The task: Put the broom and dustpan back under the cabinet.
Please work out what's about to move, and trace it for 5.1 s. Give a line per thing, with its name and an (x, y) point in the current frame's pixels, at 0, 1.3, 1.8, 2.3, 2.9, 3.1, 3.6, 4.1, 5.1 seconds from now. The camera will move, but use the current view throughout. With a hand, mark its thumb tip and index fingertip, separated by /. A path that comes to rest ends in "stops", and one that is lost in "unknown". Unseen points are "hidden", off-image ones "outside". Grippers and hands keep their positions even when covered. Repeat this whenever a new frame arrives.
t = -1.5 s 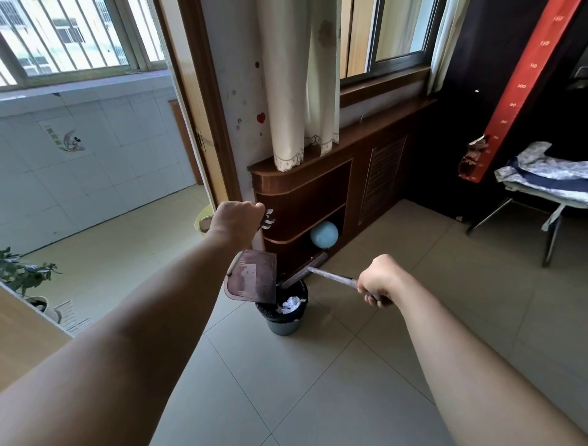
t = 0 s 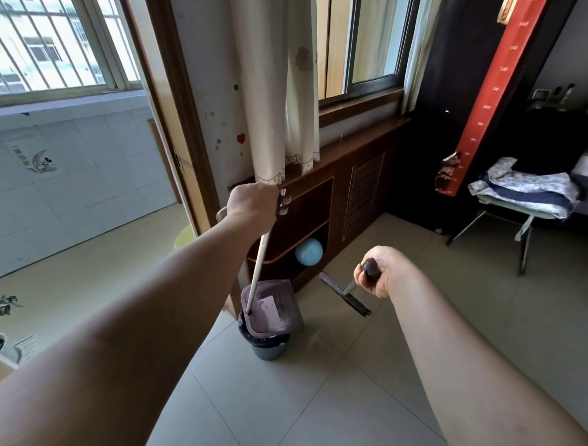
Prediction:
long-handled mauve dustpan: (269, 305) (350, 235) (325, 225) (320, 225) (318, 216) (315, 214) (312, 210) stops
broom with dark bristles: (349, 289) (374, 219) (346, 207) (336, 201) (334, 207) (329, 205) (323, 208) (320, 206) (319, 202)
left hand: (275, 205)/(272, 202) (335, 187)/(333, 181) (318, 189)/(318, 185) (315, 197)/(317, 195) (309, 195)/(311, 195) (305, 192)/(307, 196) (301, 191)/(302, 193) (294, 191)/(295, 194) (295, 189)/(297, 188)
right hand: (366, 269)/(363, 265) (372, 200)/(369, 196) (346, 191)/(343, 187) (333, 185)/(331, 181) (324, 189)/(321, 189) (320, 193)/(316, 189) (306, 190)/(302, 188) (304, 194)/(300, 193) (305, 186)/(302, 186)

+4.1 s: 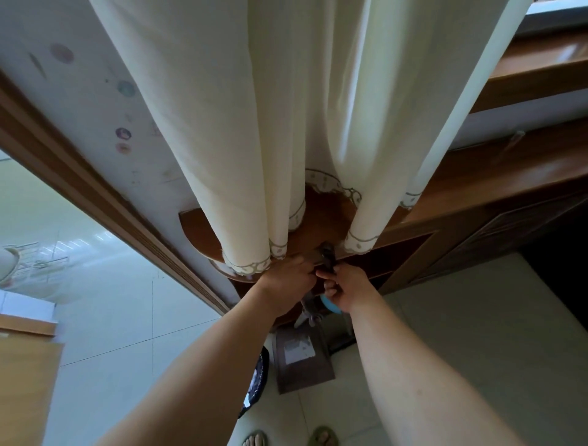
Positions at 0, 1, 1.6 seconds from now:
long-handled mauve dustpan: (301, 353) (297, 366) (304, 386)
left hand: (301, 279)/(306, 278) (296, 287)/(308, 278) (298, 291)/(318, 269)
right hand: (335, 273)/(326, 269) (339, 266)/(330, 266) (351, 274)/(344, 272)

